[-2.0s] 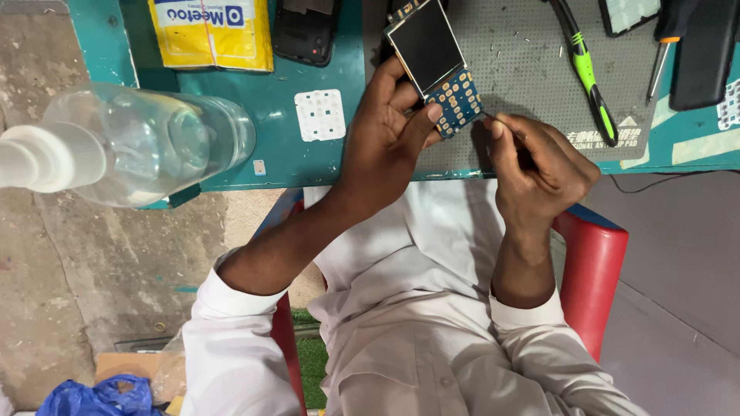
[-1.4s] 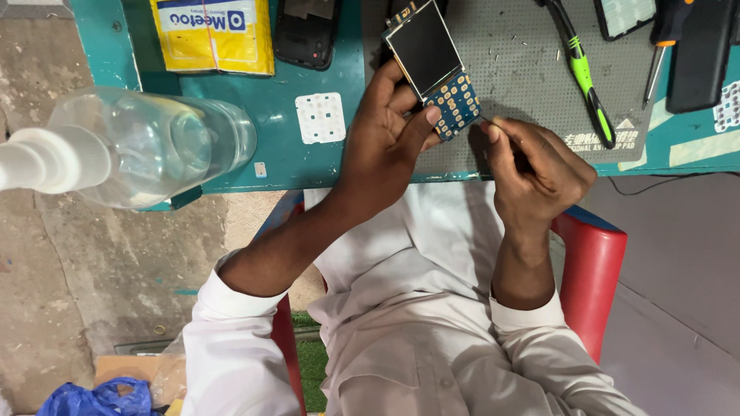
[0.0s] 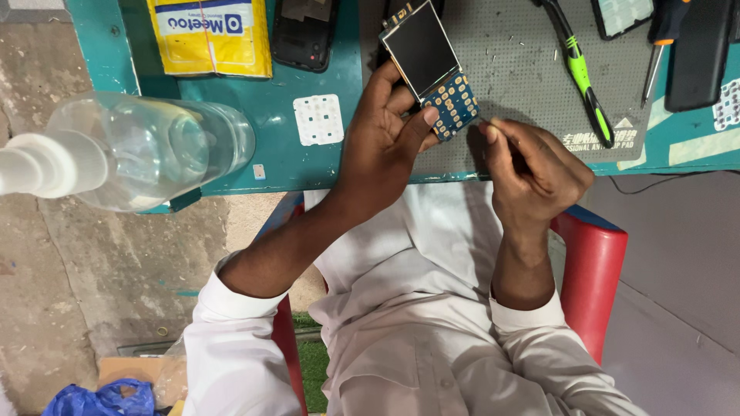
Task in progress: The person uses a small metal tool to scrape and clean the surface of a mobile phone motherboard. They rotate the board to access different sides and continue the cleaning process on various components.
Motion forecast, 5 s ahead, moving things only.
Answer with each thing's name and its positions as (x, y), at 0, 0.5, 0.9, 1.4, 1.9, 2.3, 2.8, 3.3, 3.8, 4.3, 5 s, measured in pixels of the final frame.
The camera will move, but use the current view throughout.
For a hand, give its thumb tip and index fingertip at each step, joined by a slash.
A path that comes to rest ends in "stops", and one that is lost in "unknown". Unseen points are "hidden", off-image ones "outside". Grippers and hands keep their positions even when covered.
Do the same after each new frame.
small metal scalpel blade: (484, 120) (486, 120) (486, 119) (484, 120) (484, 123) (482, 120) (462, 142) (457, 143) (475, 143) (466, 146) (463, 142)
right hand: (492, 123)/(501, 114) (495, 123)/(503, 115) (495, 121)/(503, 113) (491, 124)/(499, 115) (493, 123)/(500, 117) (494, 123)/(502, 115) (472, 142)/(481, 136) (463, 145)/(473, 136) (481, 140)/(490, 131) (473, 145)/(481, 138) (469, 140)/(475, 135)

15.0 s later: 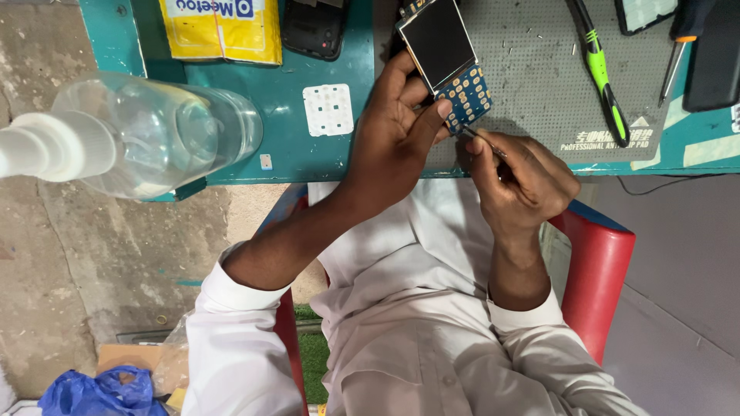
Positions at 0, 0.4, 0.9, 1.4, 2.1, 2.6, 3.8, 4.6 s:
blue phone motherboard with screen: (446, 62) (442, 63) (443, 61) (443, 62) (443, 63) (442, 63) (448, 79) (437, 90)
small metal scalpel blade: (473, 134) (471, 137) (472, 135) (471, 135) (471, 136) (469, 138) (562, 123) (535, 125)
left hand: (448, 104)/(437, 46) (445, 104)/(432, 45) (444, 103)/(432, 45) (445, 105)/(432, 47) (446, 106)/(432, 47) (445, 106)/(434, 49) (448, 116)/(433, 55) (435, 121)/(443, 59)
right hand: (476, 133)/(488, 124) (476, 135)/(487, 127) (477, 135)/(488, 127) (477, 133)/(487, 127) (477, 136)/(487, 130) (475, 139)/(483, 132) (560, 124)/(575, 114) (542, 125)/(554, 116)

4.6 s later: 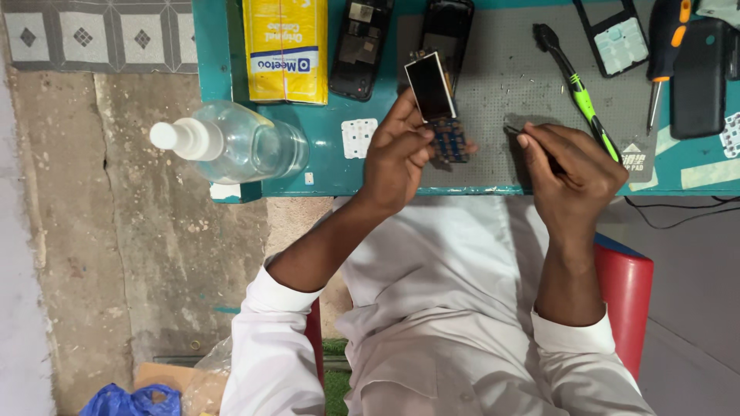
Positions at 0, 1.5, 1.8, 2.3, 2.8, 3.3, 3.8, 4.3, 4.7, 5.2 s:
blue phone motherboard with screen: (437, 107) (405, 117) (411, 121) (429, 121) (441, 118) (444, 120) (441, 119) stops
small metal scalpel blade: (515, 131) (530, 120) (593, 107) (616, 103) (611, 101) stops
left hand: (435, 129)/(442, 85) (375, 92)/(441, 81) (382, 107)/(433, 78) (410, 118)/(444, 90) (423, 126)/(447, 77) (431, 135)/(449, 84) (427, 130)/(452, 83) (430, 130)/(455, 86) (426, 116)/(453, 64) (423, 127)/(448, 84)
right hand: (525, 134)/(533, 125) (539, 136)/(545, 126) (593, 123)/(605, 106) (614, 135)/(632, 115) (463, 197)/(487, 121) (451, 184)/(473, 119) (450, 187)/(480, 133) (449, 178)/(468, 140) (448, 177)/(474, 148) (451, 174)/(473, 145)

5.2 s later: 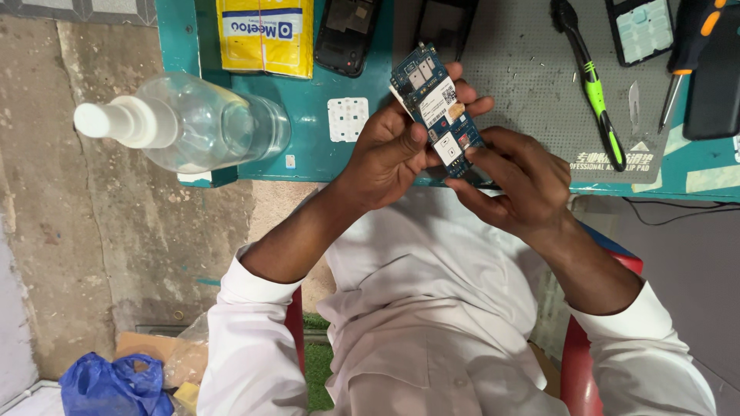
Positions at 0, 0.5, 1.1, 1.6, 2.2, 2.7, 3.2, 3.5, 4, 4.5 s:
blue phone motherboard with screen: (438, 111) (441, 112) (442, 115) (439, 114) (436, 115) (448, 130) stops
left hand: (419, 125)/(451, 75) (422, 127)/(454, 77) (425, 128)/(456, 79) (422, 129)/(453, 78) (416, 129)/(450, 75) (424, 154)/(462, 97) (427, 156)/(462, 100) (429, 158)/(462, 102) (433, 159)/(461, 102) (439, 160)/(464, 109)
right hand: (448, 176)/(474, 147) (447, 176)/(475, 150) (448, 179)/(479, 145) (447, 174)/(467, 141) (450, 178)/(469, 131) (481, 164)/(463, 147) (476, 160)/(462, 148) (476, 161)/(462, 151) (486, 160)/(466, 146) (477, 153)/(463, 141)

